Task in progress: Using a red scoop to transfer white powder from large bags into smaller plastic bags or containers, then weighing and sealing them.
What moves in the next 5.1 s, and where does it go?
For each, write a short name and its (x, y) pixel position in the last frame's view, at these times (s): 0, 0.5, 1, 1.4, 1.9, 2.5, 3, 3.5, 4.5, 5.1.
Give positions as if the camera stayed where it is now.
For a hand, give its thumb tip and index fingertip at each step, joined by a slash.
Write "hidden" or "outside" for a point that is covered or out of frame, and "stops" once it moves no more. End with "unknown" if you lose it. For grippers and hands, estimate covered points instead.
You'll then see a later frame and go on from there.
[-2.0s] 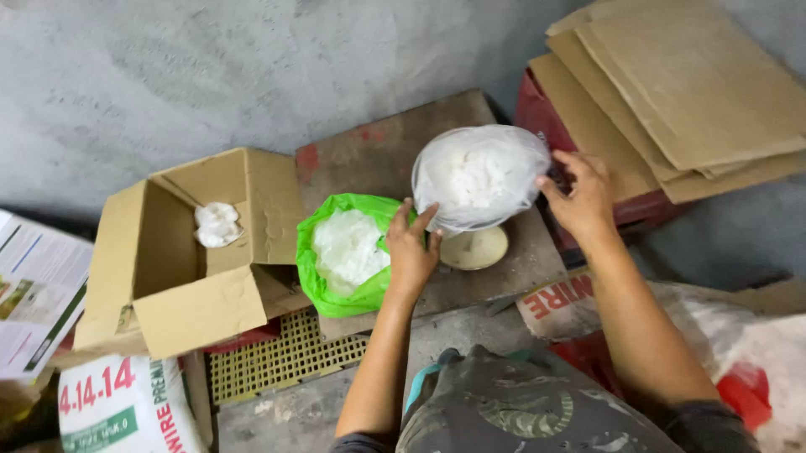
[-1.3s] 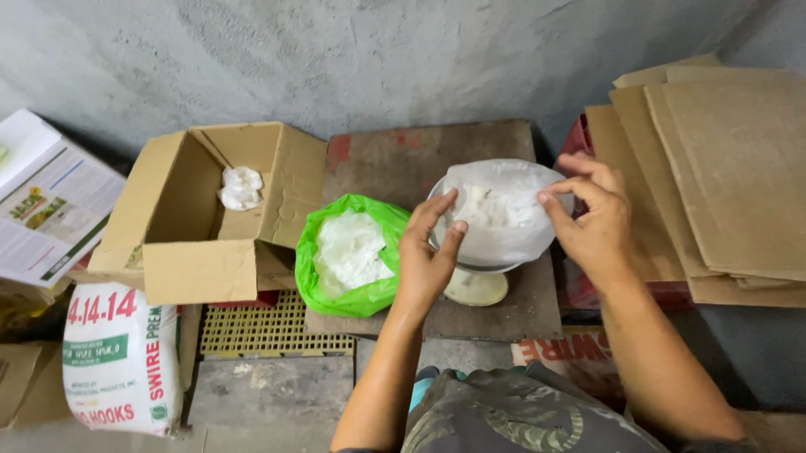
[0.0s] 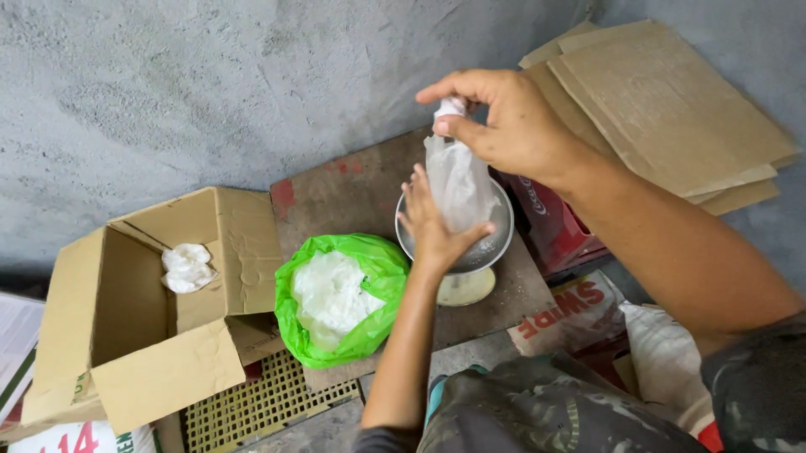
small translucent plastic bag of white powder: (458, 182) (486, 191) (538, 172) (489, 232) (482, 201) (474, 212) (475, 220) (473, 215) (486, 215) (497, 234)
left hand: (494, 229)/(414, 169) (487, 182)/(488, 174) (526, 145)/(546, 131) (476, 207)/(490, 188) (457, 190)/(461, 180) (474, 215)/(465, 210) (480, 213)/(475, 218) (472, 203)/(473, 205) (472, 233)/(451, 208) (472, 246)/(469, 240)
right hand: (436, 129)/(421, 103) (641, 103)/(640, 79) (511, 288)/(499, 283) (521, 122)/(517, 113) (488, 224)/(489, 208) (482, 211)/(482, 205) (481, 209)/(482, 201) (481, 208)/(486, 201) (502, 197)/(503, 187) (523, 219)/(514, 209)

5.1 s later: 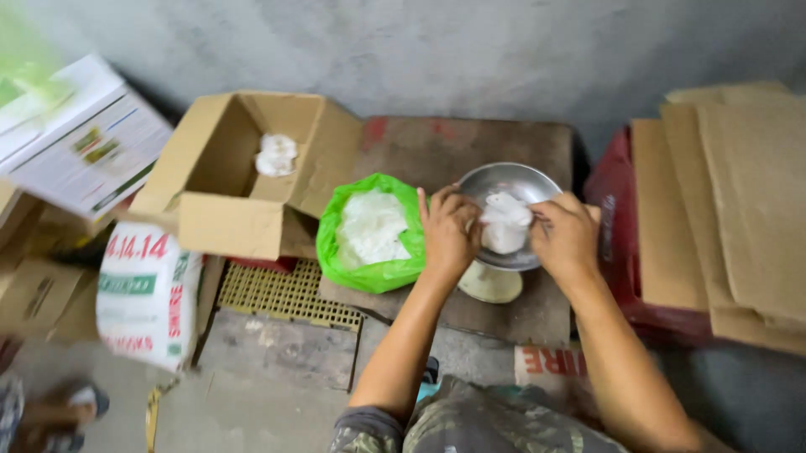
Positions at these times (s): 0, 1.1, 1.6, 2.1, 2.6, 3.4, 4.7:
small translucent plastic bag of white powder: (505, 223) (183, 341) (263, 223) (301, 174) (319, 169) (286, 153) (277, 165)
left hand: (480, 222)/(478, 215) (164, 360)/(150, 362) (246, 234)/(237, 231) (286, 177)/(281, 171) (300, 161)/(301, 160) (295, 169)/(297, 165) (382, 216)/(393, 207)
right hand: (535, 221)/(531, 209) (217, 307)/(209, 301) (299, 211)/(295, 204) (330, 179)/(330, 174) (343, 188)/(337, 185) (307, 190)/(317, 178) (354, 237)/(377, 225)

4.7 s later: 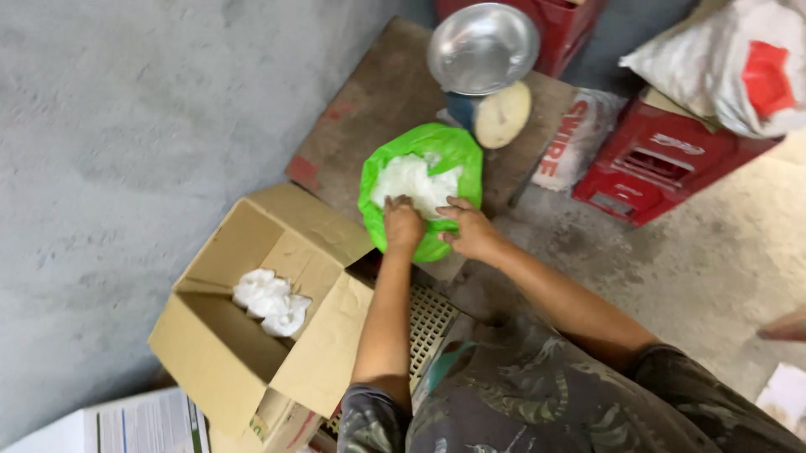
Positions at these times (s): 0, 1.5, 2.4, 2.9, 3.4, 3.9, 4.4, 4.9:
small translucent plastic bag: hidden outside (716, 127) (714, 63) (592, 22) (525, 13) (503, 28) (520, 58)
left hand: (417, 212)/(412, 199) outside (714, 65)/(724, 56) (712, 39)/(688, 36) outside (525, 47)/(512, 48) (458, 61)/(448, 44) (509, 88)/(486, 56)
right hand: (443, 236)/(440, 208) outside outside/(792, 91) outside/(750, 3) outside outside outside (569, 27)/outside

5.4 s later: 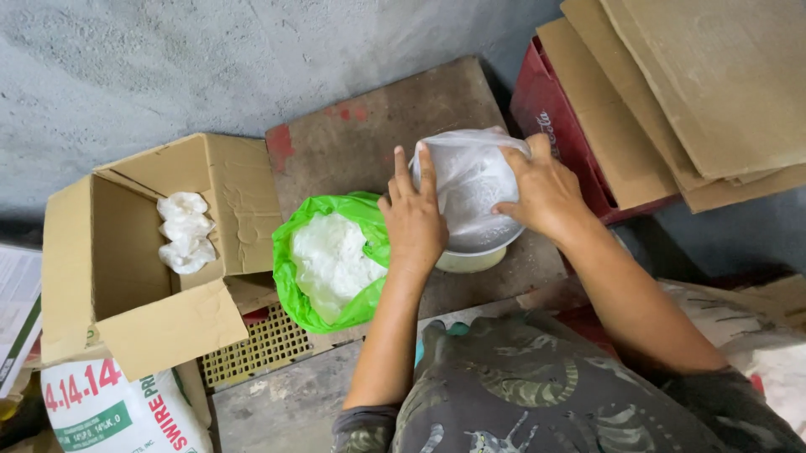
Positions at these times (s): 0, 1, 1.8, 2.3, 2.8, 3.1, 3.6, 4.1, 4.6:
red plastic scoop: (715, 416) (715, 416) outside (773, 433) outside outside outside (738, 423) outside
left hand: (430, 211)/(419, 145) (581, 298)/(594, 255) (675, 394)/(670, 360) (676, 383)/(658, 375) (682, 390)/(660, 382) stops
right hand: (497, 212)/(505, 149) (572, 308)/(599, 275) outside (763, 446)/(786, 440) outside/(744, 446) outside outside (729, 436)/(752, 444) outside

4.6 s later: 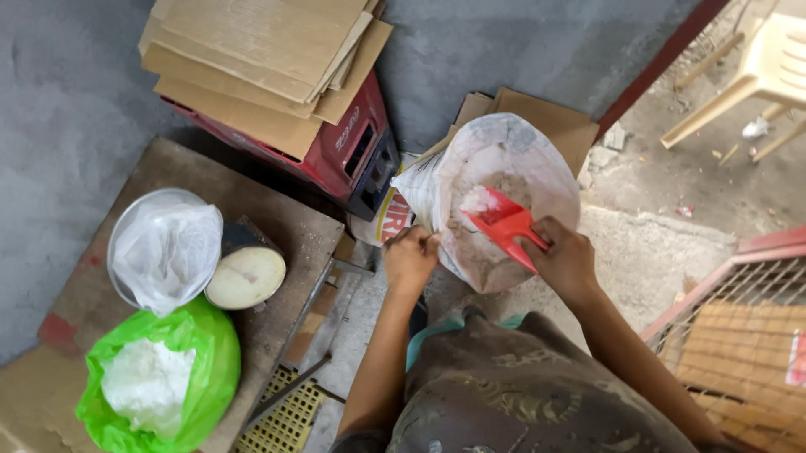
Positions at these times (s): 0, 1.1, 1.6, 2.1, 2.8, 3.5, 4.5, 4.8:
red plastic scoop: (502, 221) (132, 329) (106, 300) (197, 268) (522, 225) (492, 238) (483, 220) (495, 232)
left hand: (437, 236)/(426, 242) (155, 308)/(133, 301) (152, 304)/(135, 293) (168, 308)/(136, 297) (431, 248)/(421, 227) (449, 258)/(438, 228) (450, 261)/(441, 234) (436, 256)/(425, 231)
right hand: (519, 241)/(536, 230) (216, 288)/(222, 260) (181, 266)/(175, 262) (269, 245)/(275, 228) (541, 229)/(552, 217) (502, 247)/(512, 237) (491, 231)/(501, 222) (510, 242)/(520, 233)

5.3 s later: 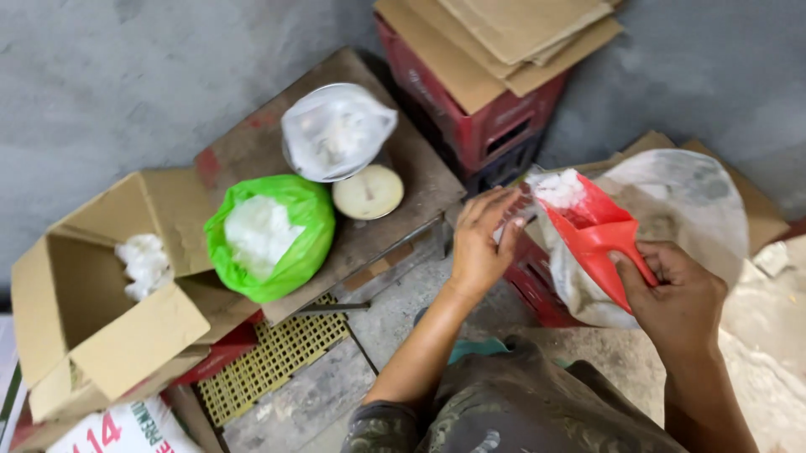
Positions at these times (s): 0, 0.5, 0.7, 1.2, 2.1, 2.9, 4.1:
red plastic scoop: (592, 232) (410, 158) (366, 144) (338, 118) (633, 254) (655, 252) (618, 229)
left hand: (519, 222)/(517, 193) (326, 178)/(307, 153) (327, 175)/(315, 149) (333, 169)/(310, 141) (528, 247)/(520, 206) (574, 241)/(576, 202) (582, 237)/(588, 199)
right hand: (619, 258)/(634, 246) (434, 171)/(447, 153) (382, 151)/(392, 133) (352, 133)/(358, 128) (665, 278)/(680, 276) (660, 265)/(679, 266) (623, 247)/(638, 247)

